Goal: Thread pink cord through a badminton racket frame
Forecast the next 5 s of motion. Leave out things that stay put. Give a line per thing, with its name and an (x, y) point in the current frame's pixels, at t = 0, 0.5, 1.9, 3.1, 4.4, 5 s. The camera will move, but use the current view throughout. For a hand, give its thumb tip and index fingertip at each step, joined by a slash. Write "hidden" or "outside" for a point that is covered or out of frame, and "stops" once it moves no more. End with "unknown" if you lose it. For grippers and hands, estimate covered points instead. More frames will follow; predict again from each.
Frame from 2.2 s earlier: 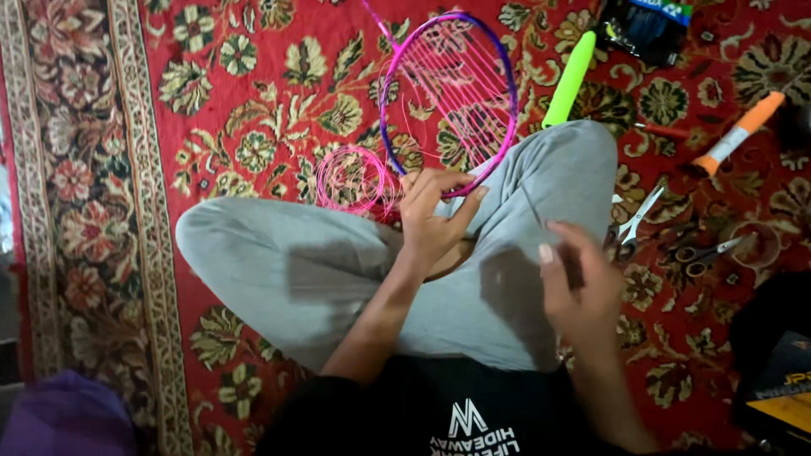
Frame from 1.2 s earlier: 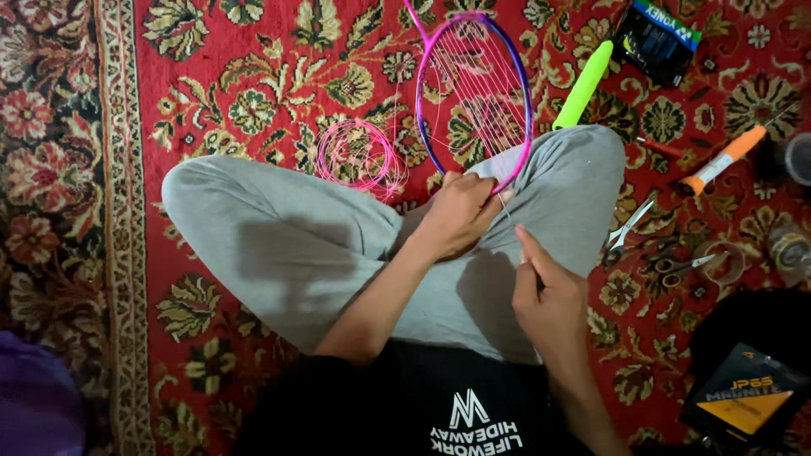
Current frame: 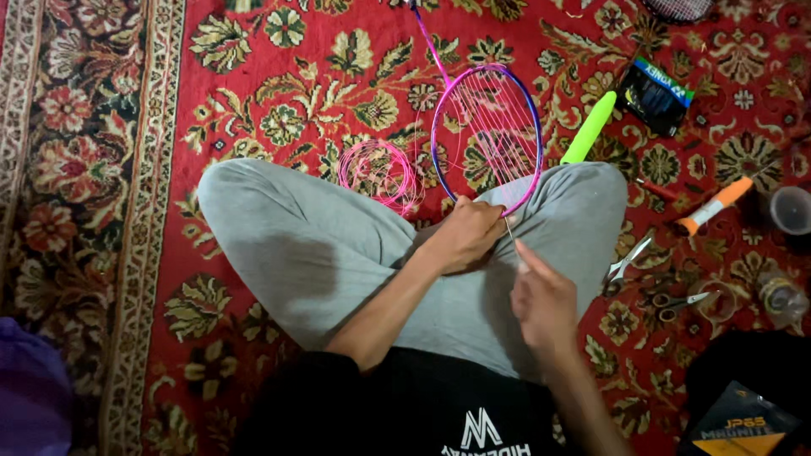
pink and purple badminton racket: (482, 129) (480, 134) (483, 135) (471, 110) (544, 119) (507, 139)
thin metal awl: (514, 241) (516, 246) (525, 264) (559, 230) (511, 141) hidden
left hand: (504, 229)/(492, 234) (506, 229)/(491, 234) (504, 226)/(494, 224) (500, 217)/(490, 213) (498, 268)/(485, 276) (520, 262)/(503, 254)
right hand: (526, 275)/(519, 243) (529, 270)/(522, 241) (517, 279)/(528, 276) (552, 234)/(549, 242) (588, 240)/(593, 213) (567, 209)/(555, 211)

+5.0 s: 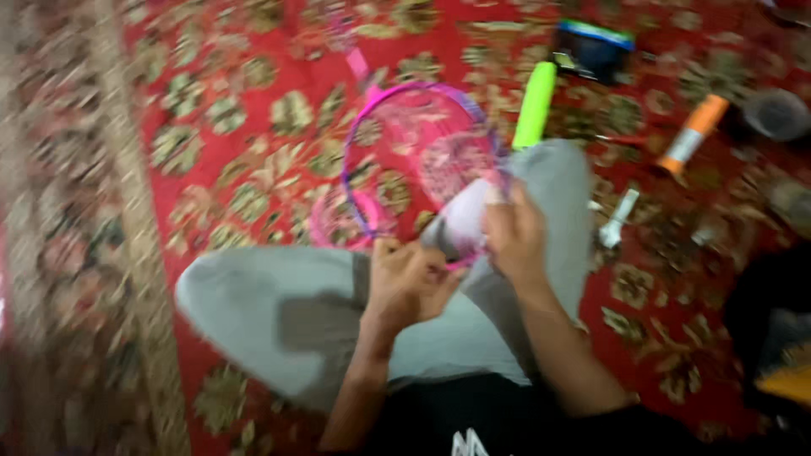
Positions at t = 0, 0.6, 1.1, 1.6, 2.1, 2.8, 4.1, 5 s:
pink and purple badminton racket: (416, 158) (486, 129) (475, 131) (501, 113) (455, 106) (416, 111) (417, 114) (398, 136)
round clear plastic container with yellow-dotted lid: hidden hidden (782, 208) (647, 192) (614, 187) (598, 181) (594, 179) (583, 187)
left hand: (466, 272)/(446, 270) (523, 195)/(505, 192) (511, 204)/(498, 205) (530, 191)/(514, 196) (483, 198)/(470, 196) (449, 210)/(433, 208) (453, 207)/(438, 209) (435, 233)/(420, 224)
right hand: (500, 203)/(493, 207) (634, 195)/(628, 183) (796, 228)/(779, 216) (680, 200)/(668, 219) (609, 137)/(620, 152) (620, 135)/(627, 168) (615, 124)/(617, 141) (614, 146)/(614, 142)

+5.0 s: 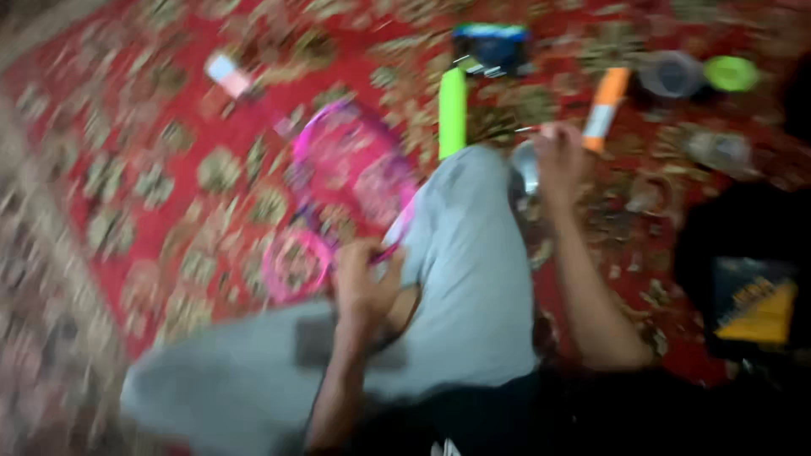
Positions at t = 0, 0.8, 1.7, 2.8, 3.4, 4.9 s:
pink and purple badminton racket: (345, 171) (340, 207) (342, 212) stops
left hand: (402, 253)/(385, 248) (400, 292)/(392, 284) (404, 294)/(390, 284) (400, 302)/(398, 302) (400, 304)/(397, 300) (404, 303)/(406, 303)
right hand: (551, 134)/(549, 130) (425, 280)/(428, 280) (424, 285)/(426, 274) (431, 285)/(430, 289) (428, 292)/(427, 293) (416, 296)/(419, 310)

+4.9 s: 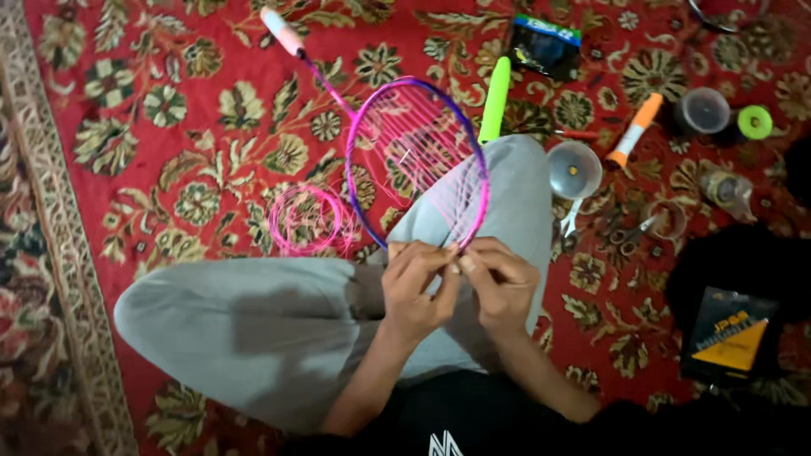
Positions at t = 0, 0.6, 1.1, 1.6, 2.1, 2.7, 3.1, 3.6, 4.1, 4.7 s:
pink and purple badminton racket: (408, 157) (409, 155) (410, 169) (383, 149) (390, 192) (395, 190) (376, 177) (367, 188) stops
left hand: (453, 257)/(458, 256) (457, 258)/(461, 256) (453, 259)/(443, 269) (439, 260)/(430, 281) (456, 262)/(450, 268) (453, 269)/(442, 258) (452, 256)/(446, 244) (445, 263)/(441, 254) (446, 278)/(435, 254) (448, 280)/(440, 269)
right hand: (460, 254)/(459, 270) (465, 252)/(461, 267) (470, 228)/(470, 235) (467, 237)/(463, 235) (461, 226)/(457, 229) (462, 228)/(462, 241) (468, 241)/(452, 236) (454, 262)/(446, 249) (453, 266)/(447, 250) (453, 268)/(447, 259)

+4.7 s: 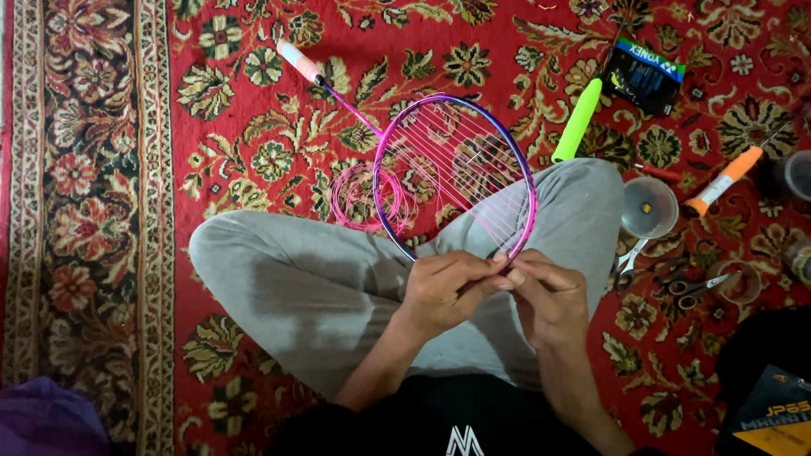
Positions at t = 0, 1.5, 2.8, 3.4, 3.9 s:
pink and purple badminton racket: (445, 176) (446, 179) (451, 181) (465, 192) (463, 167)
right hand: (511, 273)/(507, 263) (514, 271)/(506, 271) (528, 271)/(515, 268) (538, 250)/(536, 249) (537, 250)/(530, 251)

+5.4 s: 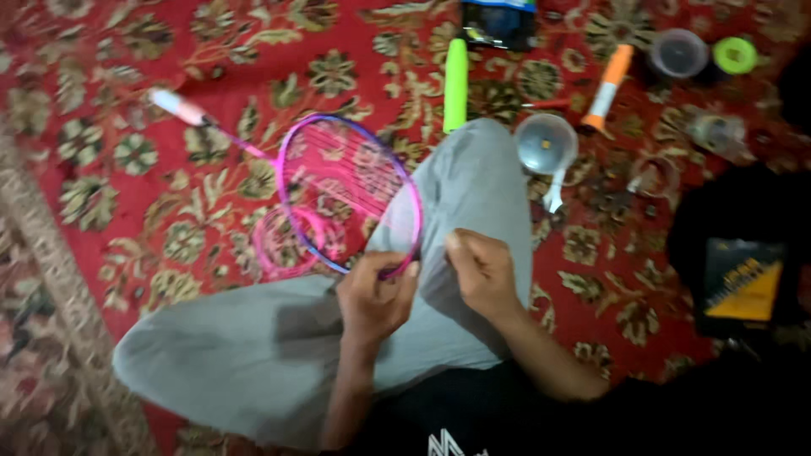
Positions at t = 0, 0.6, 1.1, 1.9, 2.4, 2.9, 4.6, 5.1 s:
pink and purple badminton racket: (337, 190) (341, 191) (407, 172) (400, 163) (325, 184) (307, 209) (282, 191) (283, 190)
black and yellow pliers: hidden hidden hidden (583, 171) (437, 221) (442, 256) (447, 224) (447, 224)
left hand: (412, 265)/(402, 261) (415, 265)/(410, 258) (466, 230)/(459, 218) (464, 204)/(460, 196) (413, 235)/(414, 219) (399, 269)/(406, 258) (341, 274)/(325, 255) unknown
right hand: (448, 231)/(455, 273) (418, 255)/(421, 262) (523, 223)/(516, 223) (556, 182)/(563, 177) (436, 222)/(425, 194) (453, 248)/(451, 262) (361, 199)/(360, 204) (355, 194)/(362, 221)

